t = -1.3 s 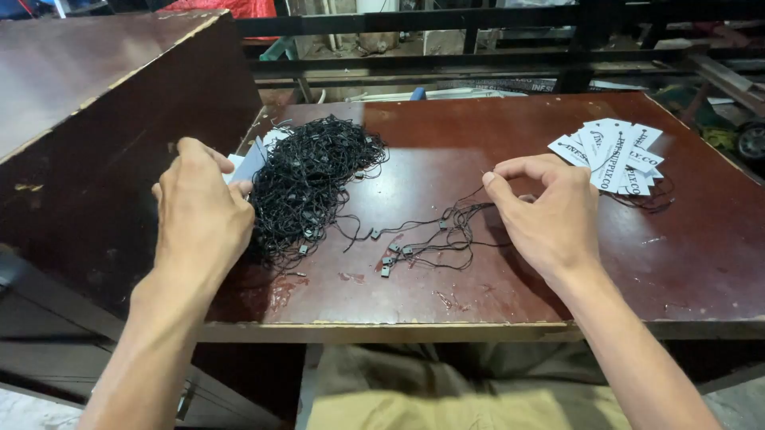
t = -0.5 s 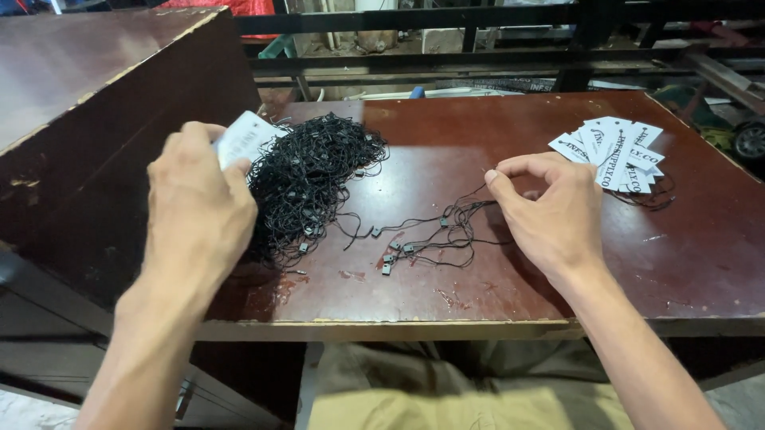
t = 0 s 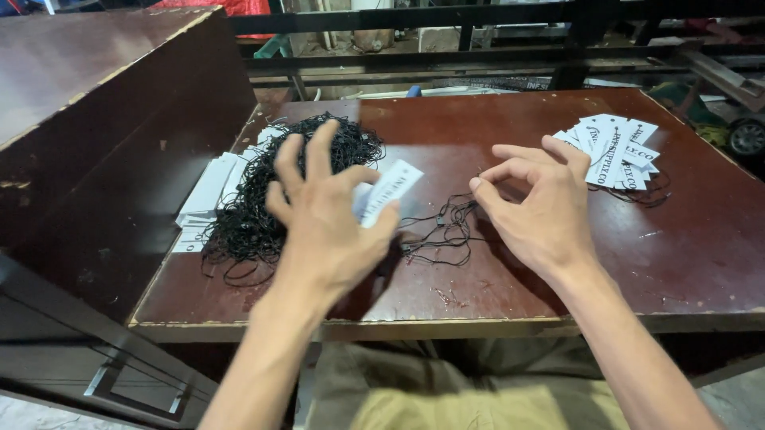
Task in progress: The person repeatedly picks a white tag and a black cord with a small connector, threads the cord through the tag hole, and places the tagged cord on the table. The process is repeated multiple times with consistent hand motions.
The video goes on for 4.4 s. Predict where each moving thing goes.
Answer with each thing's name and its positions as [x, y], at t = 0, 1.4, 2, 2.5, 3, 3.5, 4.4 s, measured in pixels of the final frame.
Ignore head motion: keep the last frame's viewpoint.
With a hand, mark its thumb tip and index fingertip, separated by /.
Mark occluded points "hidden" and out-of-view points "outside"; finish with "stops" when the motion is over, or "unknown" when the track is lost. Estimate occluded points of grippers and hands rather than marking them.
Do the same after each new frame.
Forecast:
white printed hang tag: [385, 195] [435, 208] [435, 209] [436, 209] [427, 200] [438, 204] [450, 191]
black cord with small connector: [418, 219] [459, 223] [459, 222] [459, 221] [464, 228] [454, 222] [454, 215]
left hand: [396, 215]/[386, 196] [442, 224]/[436, 215] [442, 223]/[436, 218] [441, 226]/[435, 225] [463, 206]/[436, 209] [440, 181]/[438, 188] [446, 180]/[447, 189]
right hand: [474, 186]/[477, 186] [465, 194]/[459, 190] [458, 200]/[458, 197] [458, 196]/[456, 191] [456, 190]/[453, 188] [452, 195]/[453, 193] [455, 195]/[458, 195]

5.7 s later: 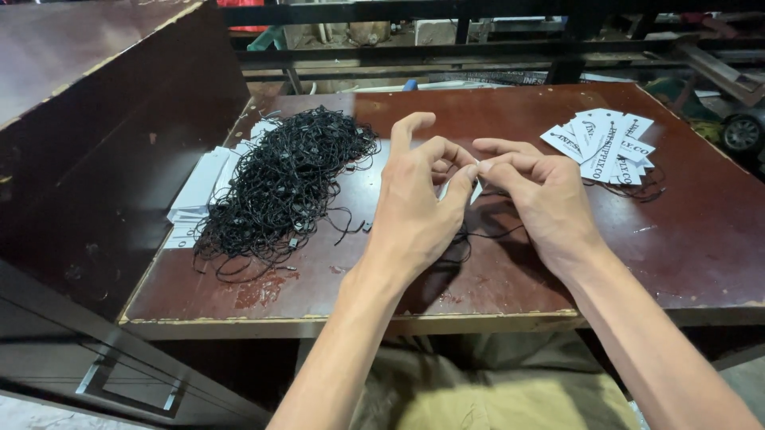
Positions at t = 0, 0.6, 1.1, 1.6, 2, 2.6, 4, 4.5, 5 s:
white printed hang tag: [466, 195] [466, 206] [472, 197] [463, 193] [464, 193] [466, 191] [466, 176] stops
black cord with small connector: [482, 192] [475, 182] [478, 188] [468, 188] [468, 189] [473, 186] [467, 179] [456, 176] [433, 173]
left hand: [473, 169]/[473, 174] [456, 191]/[457, 192] [454, 204]/[458, 202] [443, 206]/[445, 206] [440, 210]/[443, 212] [452, 205]/[457, 211] [444, 198]/[447, 197] [419, 194]/[417, 196] [382, 199]/[384, 200]
right hand: [481, 170]/[471, 174] [481, 168]/[475, 174] [492, 169]/[484, 190] [495, 163]/[480, 178] [491, 165]/[475, 175] [487, 162]/[478, 175] [478, 157]/[474, 162] [488, 155]/[485, 151] [497, 151]/[495, 151]

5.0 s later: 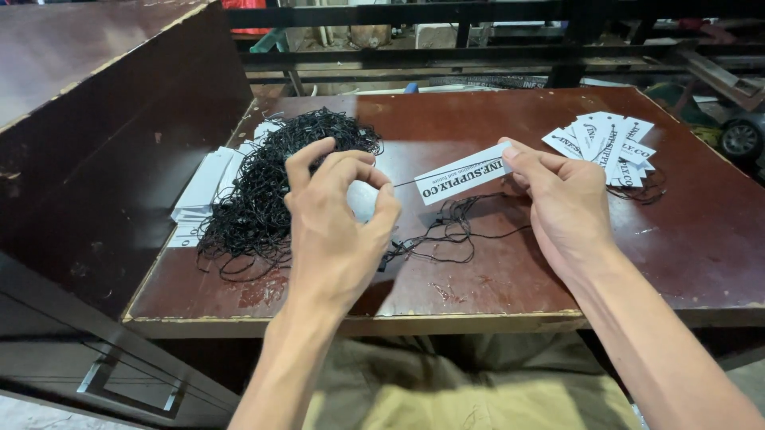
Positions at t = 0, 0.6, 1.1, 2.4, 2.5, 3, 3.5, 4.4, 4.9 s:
white printed hang tag: [464, 174] [468, 173] [467, 171] [458, 173] [453, 175] [457, 178] [445, 151] [401, 134] [411, 139]
black cord with small connector: [436, 173] [413, 180] [414, 181] [429, 210] [426, 215] [452, 186] [442, 191] [428, 199] [448, 181]
left hand: [385, 198]/[387, 199] [344, 206]/[342, 207] [338, 213]/[338, 210] [346, 228]/[351, 226] [351, 199]/[356, 206] [446, 159]/[454, 164] [432, 137]/[440, 147] [384, 124]/[385, 124] [363, 171]/[360, 124]
right hand: [500, 152]/[497, 152] [501, 148]/[499, 150] [505, 148]/[508, 149] [489, 144]/[484, 140] [484, 149]/[474, 142] [469, 125]/[463, 124] [434, 161]/[435, 177] [416, 186]/[413, 181] [444, 172]/[437, 168]

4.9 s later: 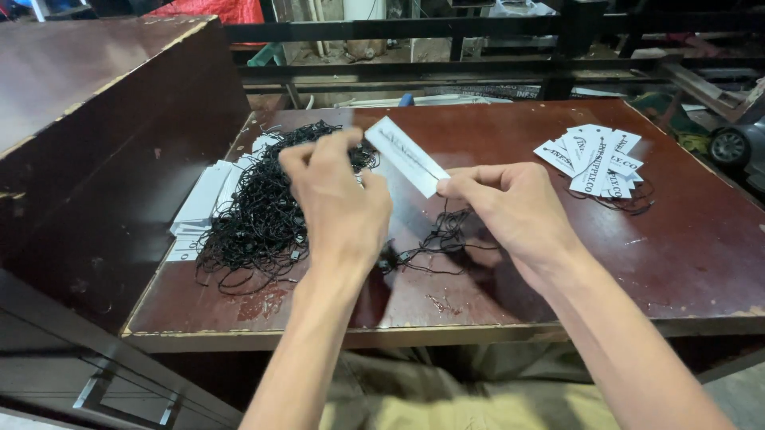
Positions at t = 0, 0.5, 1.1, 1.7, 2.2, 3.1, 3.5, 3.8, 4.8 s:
white printed hang tag: [406, 156] [417, 173] [431, 170] [407, 158] [402, 155] [383, 201] [407, 224] [426, 237] [433, 180]
black cord with small connector: [443, 197] [452, 199] [445, 188] [420, 166] [424, 197] [389, 213] [414, 213] [430, 191] [428, 188]
left hand: [360, 187]/[357, 141] [407, 180]/[402, 184] [426, 182]/[424, 194] [401, 155]/[397, 161] [396, 152]/[397, 163] [303, 158]/[305, 213] [426, 194]/[432, 169] [426, 206]/[430, 187] [438, 191]/[432, 210]
right hand: [439, 188]/[432, 184] [441, 186]/[429, 189] [439, 168]/[433, 172] [428, 186]/[425, 192] [426, 191]/[444, 188] [434, 200]/[433, 191] [436, 205]/[435, 194] [430, 201]/[432, 178] [441, 156]/[433, 174]

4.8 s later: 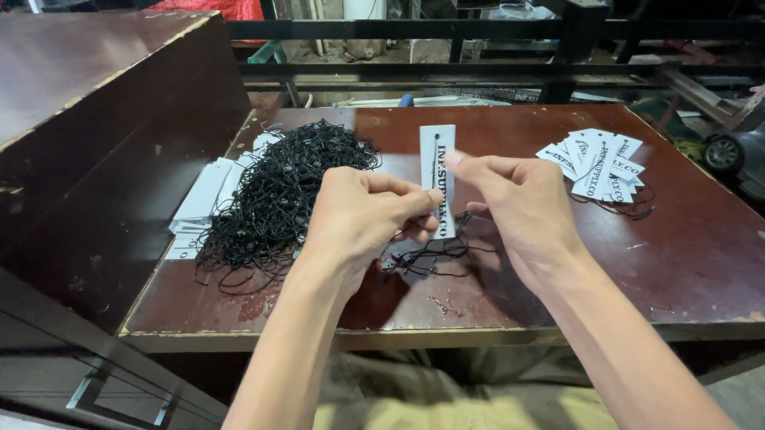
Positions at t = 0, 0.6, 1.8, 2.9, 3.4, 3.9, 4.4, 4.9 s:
white printed hang tag: [439, 180] [443, 184] [369, 148] [409, 173] [420, 164] [406, 163] [398, 166] [405, 153]
black cord with small connector: [434, 189] [445, 199] [407, 199] [442, 189] [433, 181] [414, 168] [403, 168] [411, 155]
left hand: [443, 192]/[437, 211] [456, 197]/[437, 214] [342, 116]/[348, 128] [409, 181]/[417, 167] [417, 165]/[440, 171] [403, 147]/[410, 154] [416, 166]/[417, 172] [419, 159]/[422, 152]
right hand: [447, 156]/[439, 174] [424, 163]/[424, 181] [405, 189]/[395, 189] [432, 165]/[425, 179] [426, 179]/[419, 192] [424, 191]/[422, 199] [426, 188]/[419, 191] [425, 185]/[440, 191]

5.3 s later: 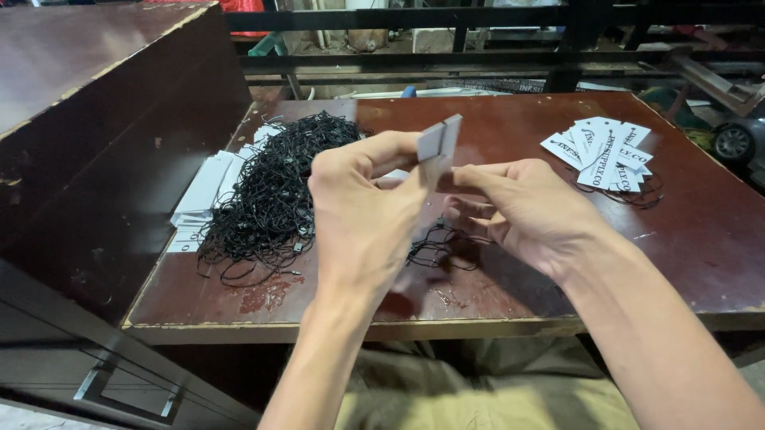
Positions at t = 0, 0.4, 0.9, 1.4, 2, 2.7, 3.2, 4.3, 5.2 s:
white printed hang tag: [439, 149] [461, 184] [469, 211] [467, 205] [486, 211] [463, 191] [507, 173] [606, 144] [612, 137]
black cord with small connector: [442, 140] [467, 188] [477, 224] [471, 212] [487, 212] [469, 198] [517, 185] [623, 206] hidden
left hand: [447, 157]/[455, 151] [467, 192]/[467, 176] [458, 225]/[477, 205] [421, 195]/[438, 128] [464, 177]/[383, 142] [445, 168]/[427, 147] [374, 152]/[376, 145] [354, 180]/[365, 178] [367, 183]/[372, 177]
right hand: [444, 169]/[434, 185] [459, 172]/[452, 184] [454, 172]/[461, 187] [464, 164]/[467, 167] [461, 161]/[445, 170] [448, 171]/[438, 189] [496, 168]/[488, 169] [615, 140]/[613, 142] [527, 187]/[527, 178]

